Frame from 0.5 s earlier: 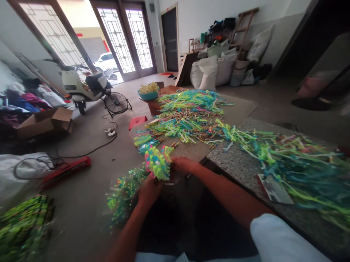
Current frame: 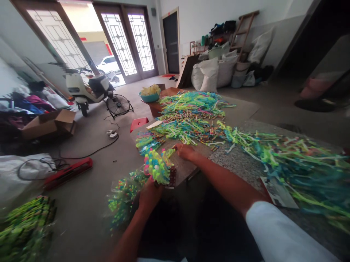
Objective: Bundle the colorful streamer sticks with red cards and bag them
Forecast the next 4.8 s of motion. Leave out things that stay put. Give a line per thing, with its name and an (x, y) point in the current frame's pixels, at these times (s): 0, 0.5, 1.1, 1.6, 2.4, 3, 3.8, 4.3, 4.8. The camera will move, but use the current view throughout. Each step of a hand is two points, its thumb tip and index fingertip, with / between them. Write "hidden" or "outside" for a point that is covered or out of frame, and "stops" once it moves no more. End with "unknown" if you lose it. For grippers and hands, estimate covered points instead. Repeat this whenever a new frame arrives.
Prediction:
green streamer stick: (170, 152) (171, 152) (179, 156) (170, 159) hidden hidden hidden hidden hidden
blue streamer stick: hidden hidden hidden hidden hidden (151, 146) (182, 156) (176, 161) (173, 160)
right hand: (178, 152)/(174, 150) (183, 154)/(183, 152) (172, 166)/(174, 169) (168, 167)/(171, 167) (175, 170)/(174, 172) (161, 143)/(159, 144) (173, 167)/(176, 168) (171, 168)/(174, 171) (169, 170)/(171, 170)

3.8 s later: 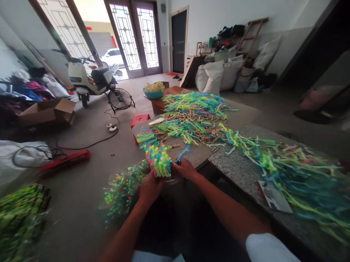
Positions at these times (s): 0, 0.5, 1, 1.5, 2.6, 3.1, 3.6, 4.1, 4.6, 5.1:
bundle of colorful streamer sticks on a red card: (160, 162) (159, 161) (158, 161) (157, 162) (158, 166) (160, 170) (161, 167) (159, 163) (161, 161) (163, 161)
blue streamer stick: (182, 154) (176, 158) (173, 158) hidden hidden hidden hidden hidden hidden hidden
blue streamer stick: hidden hidden hidden hidden hidden hidden (152, 136) (186, 142) (184, 157) (175, 160)
right hand: (173, 164)/(176, 165) (171, 165)/(173, 168) (169, 167)/(171, 167) (169, 168)/(169, 166) (172, 145)/(171, 146) unknown

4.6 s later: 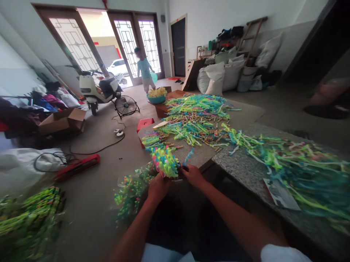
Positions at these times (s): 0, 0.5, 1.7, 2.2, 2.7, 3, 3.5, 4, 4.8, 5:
blue streamer stick: (188, 158) (180, 161) hidden hidden hidden hidden hidden hidden hidden hidden
blue streamer stick: hidden hidden hidden hidden (160, 141) (182, 137) (200, 164) (187, 165) hidden hidden
right hand: (180, 169)/(182, 172) (180, 171)/(181, 172) (180, 139)/(180, 139) (165, 145)/(167, 145) (169, 144)/(170, 144) (184, 146)/(185, 147) (183, 171)/(185, 176) (185, 173)/(184, 173) stops

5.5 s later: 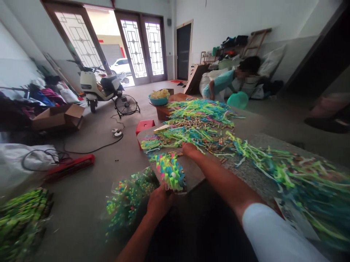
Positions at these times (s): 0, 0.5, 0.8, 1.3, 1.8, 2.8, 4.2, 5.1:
bundle of colorful streamer sticks on a red card: (171, 172) (171, 172) (172, 172) (172, 172) (176, 177) (174, 173) (179, 181) (180, 181)
green streamer stick: hidden hidden (208, 165) (189, 158) (168, 142) hidden hidden hidden

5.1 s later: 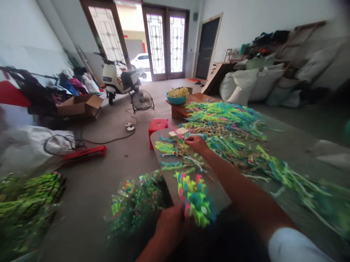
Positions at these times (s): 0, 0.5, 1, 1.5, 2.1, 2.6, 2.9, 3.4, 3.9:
bundle of colorful streamer sticks on a red card: (195, 199) (192, 186) (194, 187) (195, 187) (191, 187) (182, 186) (181, 188) (189, 194) (243, 227)
pink streamer stick: (179, 135) (245, 210) (223, 206) (213, 204) hidden hidden hidden hidden hidden
left hand: (188, 215)/(187, 211) (189, 213)/(185, 206) (191, 214)/(187, 205) (190, 212)/(186, 206) (187, 210)/(184, 206) (183, 208)/(181, 206) (179, 209)/(177, 213) (178, 222)/(179, 211) outside/(228, 247)
right hand: (185, 142)/(185, 143) (212, 211)/(213, 220) (205, 211)/(206, 213) (205, 211)/(205, 208) (204, 214)/(203, 207) (202, 216)/(199, 211) (194, 225)/(194, 212) (186, 236)/(189, 220) outside/(267, 250)

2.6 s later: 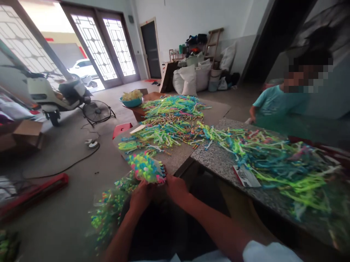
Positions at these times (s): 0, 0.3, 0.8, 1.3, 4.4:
bundle of colorful streamer sticks on a red card: (149, 169) (147, 170) (150, 169) (167, 163) hidden
left hand: (153, 184)/(153, 184) (150, 185)/(150, 190) (146, 191)/(147, 185) (176, 198)/(170, 182) unknown
right hand: (166, 181)/(166, 180) (162, 190)/(161, 182) (152, 195)/(154, 186) (185, 194)/(186, 171) outside

